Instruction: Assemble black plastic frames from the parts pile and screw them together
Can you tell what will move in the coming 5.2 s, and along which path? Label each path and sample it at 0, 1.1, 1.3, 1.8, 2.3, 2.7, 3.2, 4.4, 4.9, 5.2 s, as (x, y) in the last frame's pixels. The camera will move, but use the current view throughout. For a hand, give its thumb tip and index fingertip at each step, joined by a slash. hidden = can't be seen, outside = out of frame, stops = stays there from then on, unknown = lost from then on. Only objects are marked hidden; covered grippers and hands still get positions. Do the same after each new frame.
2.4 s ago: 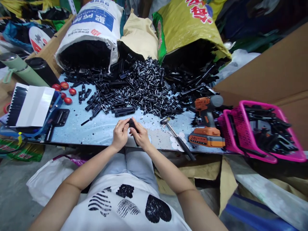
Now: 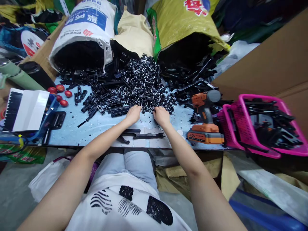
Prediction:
black plastic frame body: (131, 131) (128, 132) (128, 131) (134, 130) (135, 131) (130, 143) (139, 169) (119, 117) stops
long black plastic arm: (148, 136) (148, 136) (148, 136) (137, 139) (138, 136) (137, 145) hidden hidden hidden hidden
black plastic frame body: hidden hidden hidden hidden hidden hidden hidden (131, 103) (127, 130) (128, 132)
short black plastic link: hidden hidden hidden hidden hidden hidden hidden (115, 124) (116, 131) (119, 127)
left hand: (138, 111)/(139, 111) (116, 131)/(120, 129) (119, 133)/(122, 129) (132, 140)/(134, 128) (133, 136)/(134, 128) (129, 137)/(123, 139) (119, 179)/(139, 158) (116, 127)/(117, 122) (119, 133)/(119, 127) (118, 128)/(121, 123)
right hand: (155, 111)/(155, 110) (142, 128)/(141, 129) (140, 130)/(138, 132) (142, 138)/(141, 127) (143, 137)/(141, 128) (144, 151)/(151, 144) (145, 153)/(129, 141) (128, 106)/(129, 102) (127, 134)/(124, 126) (127, 129)/(125, 120)

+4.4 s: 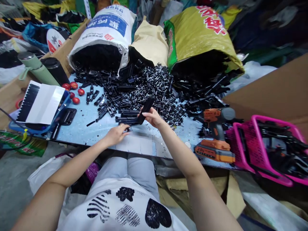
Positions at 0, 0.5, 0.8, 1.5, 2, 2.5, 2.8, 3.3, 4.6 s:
black plastic frame body: (146, 110) (137, 136) (140, 139) (141, 135) (140, 137) (137, 138) (139, 140) stops
short black plastic link: (126, 129) (125, 136) (130, 132) hidden hidden hidden hidden hidden hidden
long black plastic arm: hidden hidden hidden hidden hidden (204, 98) (179, 122) (151, 147) (154, 148)
long black plastic arm: hidden hidden hidden hidden hidden hidden (158, 114) (148, 122) (148, 122)
left hand: (127, 132)/(128, 126) (128, 138)/(128, 132) (130, 134)/(132, 128) (135, 135)/(138, 128) (128, 136)/(129, 129) (132, 138)/(136, 135) (136, 131)/(135, 121) (144, 135)/(142, 130) (152, 132)/(151, 124)
right hand: (142, 113)/(142, 109) (136, 140)/(134, 131) (139, 135)/(135, 126) (139, 141)/(138, 127) (152, 122)/(148, 117) (180, 106)/(181, 107) (176, 124)/(173, 121) (153, 149)/(153, 145) (155, 151)/(157, 147)

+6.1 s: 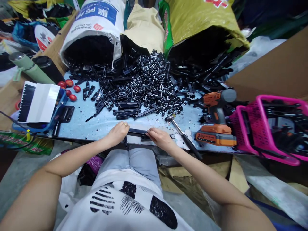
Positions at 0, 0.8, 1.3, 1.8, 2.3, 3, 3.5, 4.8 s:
black plastic frame body: (137, 132) (133, 133) (132, 134) (131, 133) (132, 134) (141, 136) (134, 137) (142, 174)
long black plastic arm: (150, 138) (150, 138) (150, 138) (150, 138) (150, 138) (150, 143) (148, 147) hidden
left hand: (124, 128)/(127, 130) (130, 138)/(126, 140) (126, 138)/(122, 141) (124, 136)/(121, 138) (125, 137)/(122, 136) (134, 145)/(139, 136) (135, 129)/(130, 132) (137, 177)/(144, 155)
right hand: (148, 135)/(148, 135) (127, 134)/(123, 126) (127, 134)/(123, 126) (127, 132)/(123, 124) (135, 140)/(133, 129) (150, 142)/(144, 132) (144, 143)/(145, 134) (136, 148)/(128, 139)

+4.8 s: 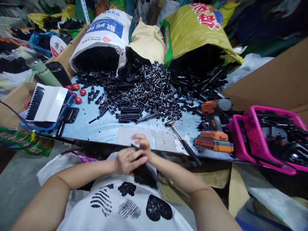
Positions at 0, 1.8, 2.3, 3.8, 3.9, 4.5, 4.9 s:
black plastic frame body: (143, 172) (126, 119) stops
black plastic frame body: hidden (145, 136) (142, 133) (143, 128) (141, 129) (136, 136) (134, 135)
short black plastic link: hidden (105, 116) (132, 126) hidden hidden hidden hidden
long black plastic arm: hidden hidden hidden hidden hidden (163, 107) (159, 119)
left hand: (139, 175)/(145, 155) (109, 117)/(103, 111) (135, 128)/(137, 122) (138, 124)/(142, 118) (137, 124)/(141, 119) (136, 135)/(143, 134) (135, 136)/(139, 137)
right hand: (138, 149)/(129, 140) (145, 139)/(143, 130) (142, 127)/(139, 119) (142, 130)/(144, 117) (140, 130)/(141, 118) (167, 105)/(160, 107) unknown

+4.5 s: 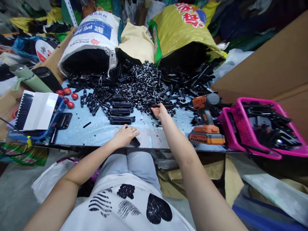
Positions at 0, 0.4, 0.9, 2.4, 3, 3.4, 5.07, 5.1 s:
black plastic frame body: (132, 137) (131, 136) (124, 135) (130, 133) (135, 135) (133, 134) stops
long black plastic arm: (156, 107) (153, 118) (148, 138) (151, 136) (152, 138) stops
left hand: (132, 136)/(139, 134) (131, 137)/(135, 137) (132, 136)/(133, 133) (143, 133)/(141, 125) (142, 111)/(144, 111) (121, 127)/(121, 124) unknown

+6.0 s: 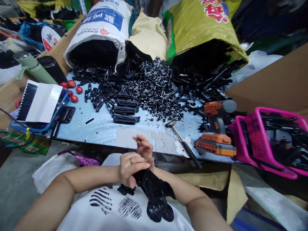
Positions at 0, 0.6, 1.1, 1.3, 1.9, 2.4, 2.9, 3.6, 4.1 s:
black plastic frame body: (125, 120) (127, 127) (124, 128) stops
black plastic frame body: hidden (130, 75) (130, 71) (144, 68) (144, 139) (142, 139) (136, 136) (134, 138) (129, 137)
short black plastic link: hidden hidden hidden (114, 89) (128, 132) (132, 135) hidden hidden hidden
left hand: (132, 189)/(149, 167) (127, 118)/(125, 111) (116, 92)/(115, 91) (116, 95)/(115, 96) (128, 135)/(127, 136) (132, 137)/(134, 131) (130, 134)/(132, 126) (133, 138)/(140, 135) (131, 138)/(136, 134)
right hand: (153, 160)/(139, 146) (132, 83)/(131, 81) (129, 74)/(131, 72) (138, 71)/(142, 67) (145, 144)/(143, 134) (139, 138)/(135, 128) (134, 139)/(132, 125) (185, 99)/(182, 96) (181, 98)/(181, 95)

